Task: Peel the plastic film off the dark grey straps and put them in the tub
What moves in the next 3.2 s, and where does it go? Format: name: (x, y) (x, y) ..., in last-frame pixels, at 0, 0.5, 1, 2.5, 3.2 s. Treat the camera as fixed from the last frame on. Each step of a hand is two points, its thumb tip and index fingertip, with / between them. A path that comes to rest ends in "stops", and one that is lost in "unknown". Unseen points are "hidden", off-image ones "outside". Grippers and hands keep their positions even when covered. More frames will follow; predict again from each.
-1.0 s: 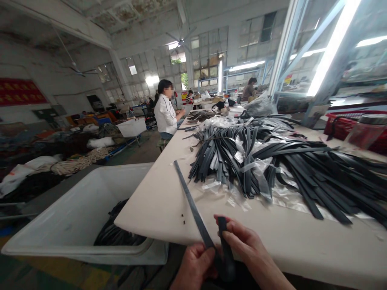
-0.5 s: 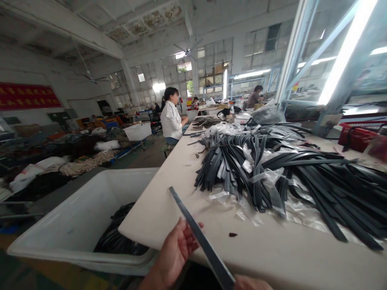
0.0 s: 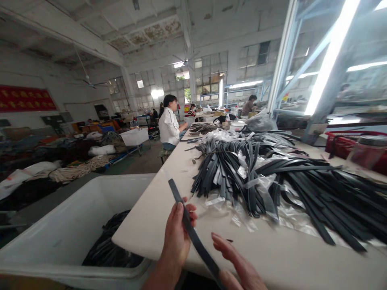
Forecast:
dark grey strap: (195, 238) (201, 234) (200, 239) (199, 247) (191, 247)
clear plastic film sleeve: (192, 234) (199, 231) (206, 252) (208, 257) (211, 266)
left hand: (184, 203)/(185, 200) (211, 244)/(216, 242) (204, 237)/(207, 238) (205, 247)/(209, 250) (154, 210)/(157, 210)
right hand: (212, 267)/(204, 247) (210, 252)/(207, 267) (207, 258)/(206, 274) (203, 260)/(202, 275) outside

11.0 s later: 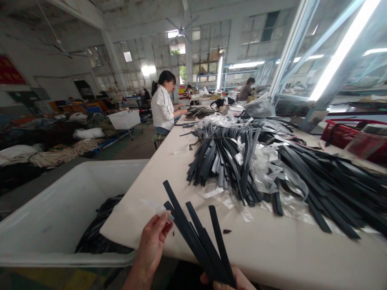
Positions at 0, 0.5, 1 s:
clear plastic film sleeve: (166, 214) (167, 221) (167, 229)
left hand: (166, 215)/(166, 214) (175, 227)/(177, 224) (179, 241)/(180, 243)

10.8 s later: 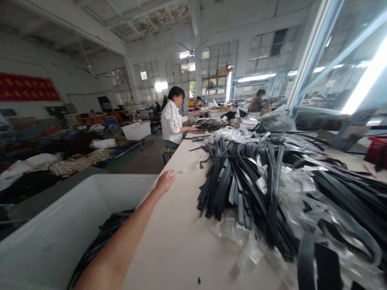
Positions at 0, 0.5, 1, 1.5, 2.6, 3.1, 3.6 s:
bunch of dark grey straps: hidden hidden (284, 287) outside hidden outside outside
clear plastic film sleeve: (184, 170) (194, 166) (196, 233) (215, 288) (189, 262) (193, 264) (194, 273)
left hand: (175, 175)/(173, 171) (190, 172)/(188, 171) (203, 253)/(203, 255) outside (206, 275)/(205, 273) outside outside

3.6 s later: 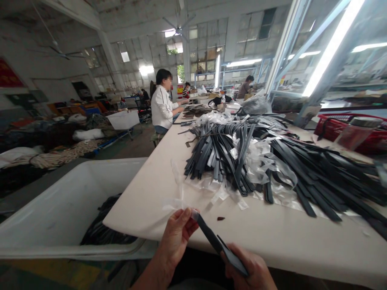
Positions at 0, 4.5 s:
bunch of dark grey straps: (225, 251) (258, 253)
clear plastic film sleeve: (179, 200) (176, 211)
left hand: (190, 209)/(190, 213) (181, 193)/(184, 189)
right hand: (222, 261)/(219, 263) (235, 243)/(227, 248)

